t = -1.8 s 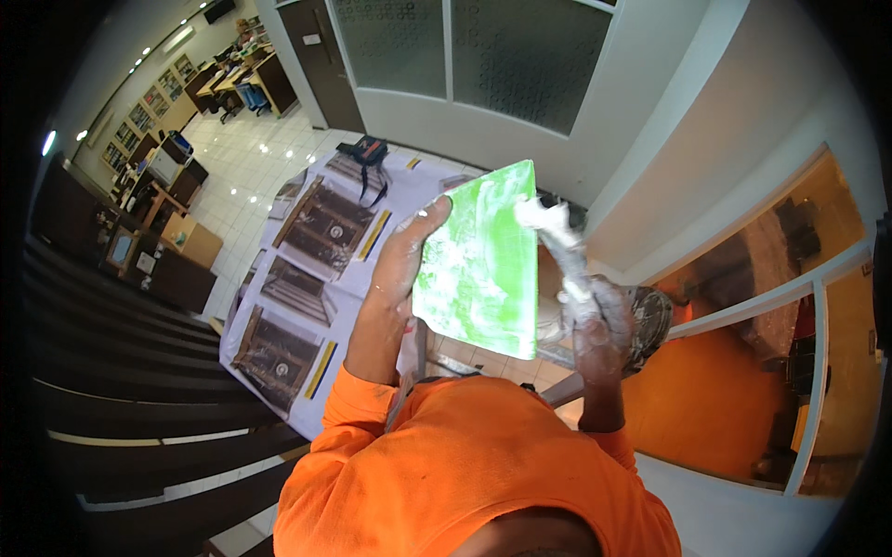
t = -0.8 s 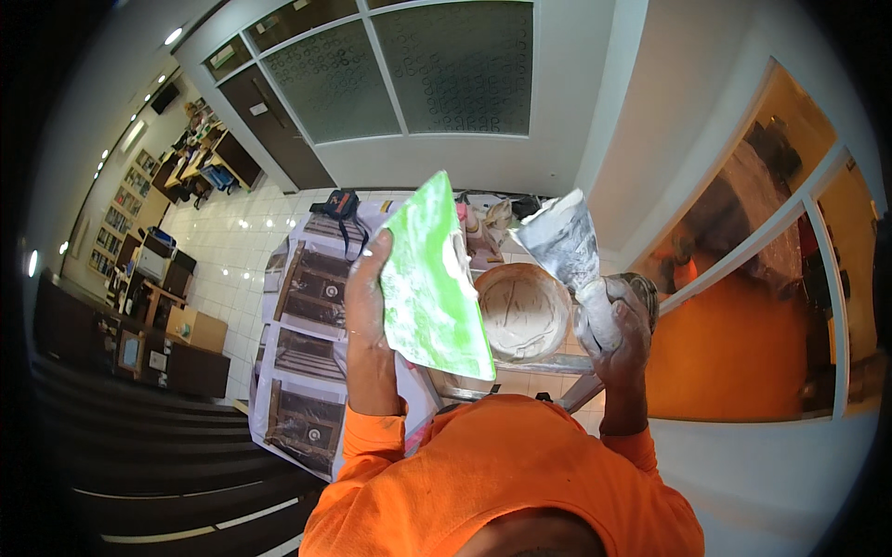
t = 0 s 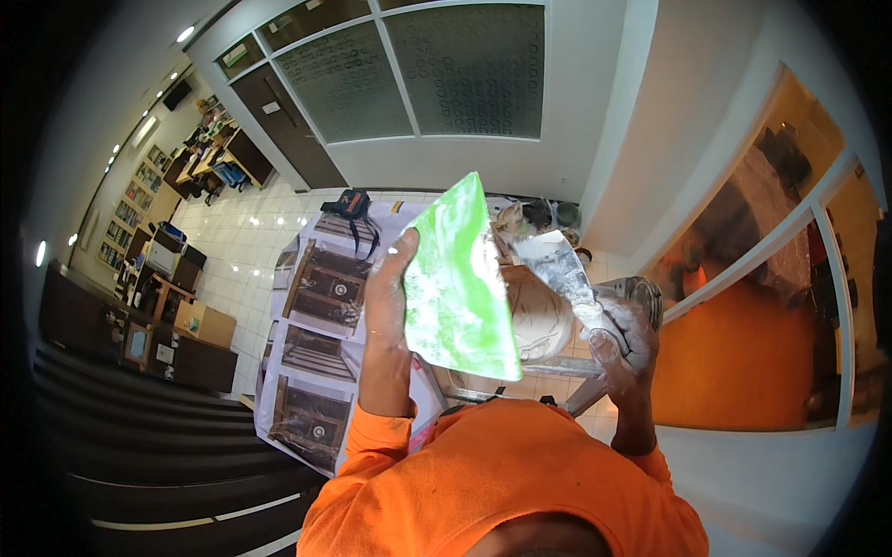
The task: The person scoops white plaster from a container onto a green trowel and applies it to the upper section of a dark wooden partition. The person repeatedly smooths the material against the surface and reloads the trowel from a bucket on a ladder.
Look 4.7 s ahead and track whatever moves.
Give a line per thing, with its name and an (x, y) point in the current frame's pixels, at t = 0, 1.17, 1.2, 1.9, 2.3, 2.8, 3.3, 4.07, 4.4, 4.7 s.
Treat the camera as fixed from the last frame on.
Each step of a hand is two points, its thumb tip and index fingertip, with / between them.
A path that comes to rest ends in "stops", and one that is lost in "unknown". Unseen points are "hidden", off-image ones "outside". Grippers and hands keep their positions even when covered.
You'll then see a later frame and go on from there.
green plastic trowel: (459, 283) (418, 243) (424, 237) (573, 105) hidden hidden hidden hidden hidden hidden
metal putty knife: (577, 290) (552, 338) (552, 332) (530, 376) (516, 405) stops
left hand: (410, 232)/(440, 226) (363, 277)/(375, 263) (373, 272)/(384, 258) (418, 242)/(399, 225) (438, 263)/(424, 238) (440, 265)/(429, 241) (437, 262)/(422, 237) (445, 260)/(429, 237) stops
right hand: (591, 336)/(596, 306) (552, 353)/(562, 316) (547, 352)/(559, 308) (637, 223)/(609, 117) unknown

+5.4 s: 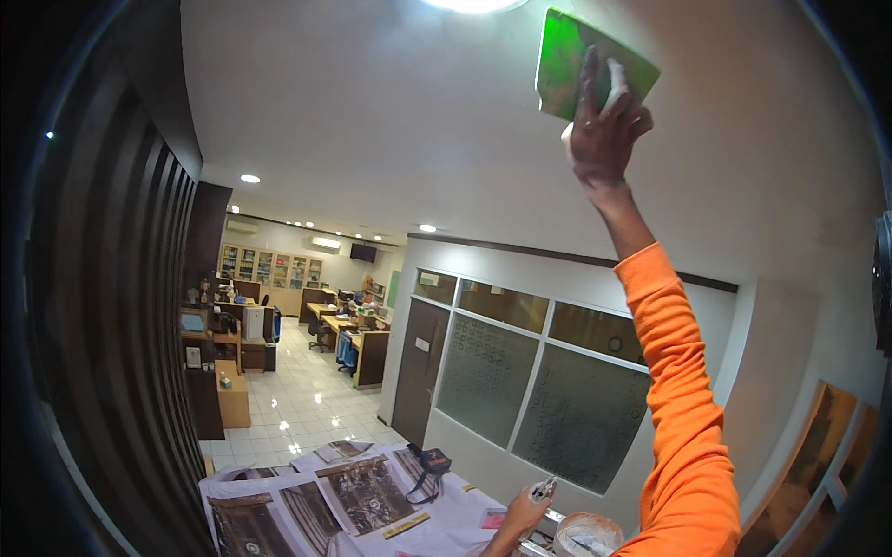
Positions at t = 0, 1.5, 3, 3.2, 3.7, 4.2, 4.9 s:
green plastic trowel: (591, 67) (594, 4) outside outside (632, 28) (634, 14) (625, 40)
right hand: (593, 106)/(589, 53) outside (661, 18)/outside (663, 23)/outside (657, 53)/(606, 21) (653, 42)/(625, 12) (653, 66)/(601, 35)

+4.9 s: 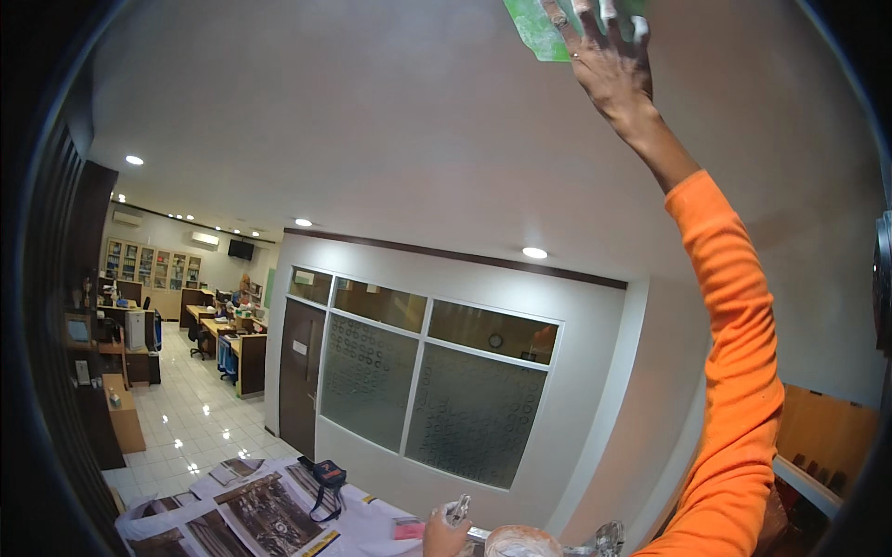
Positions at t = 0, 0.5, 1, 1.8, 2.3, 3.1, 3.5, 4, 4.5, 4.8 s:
green plastic trowel: (571, 17) (581, 26) outside (554, 26) (556, 108) (536, 83) (477, 88) (499, 77) (506, 53) (535, 32)
right hand: (595, 48)/(547, 7) (604, 61)/(562, 19) (603, 17)/outside (587, 52)/(527, 19) (566, 130)/(530, 95) (512, 115)/(536, 68) (475, 115)/(467, 68) (496, 97)/(482, 59) (496, 78)/(500, 27) (516, 59)/(517, 12)

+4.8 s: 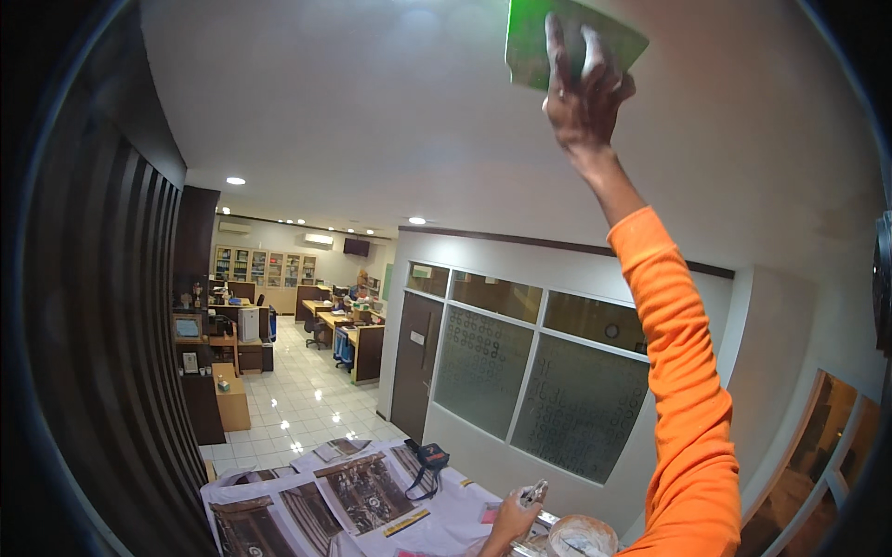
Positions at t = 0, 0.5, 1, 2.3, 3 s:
green plastic trowel: (571, 42) (545, 84) (579, 24) (602, 106) (577, 132)
right hand: (563, 70)/(548, 28) (553, 99)/(530, 61) (587, 60)/(567, 5) (615, 115)/(588, 82) (622, 149)/(597, 124)

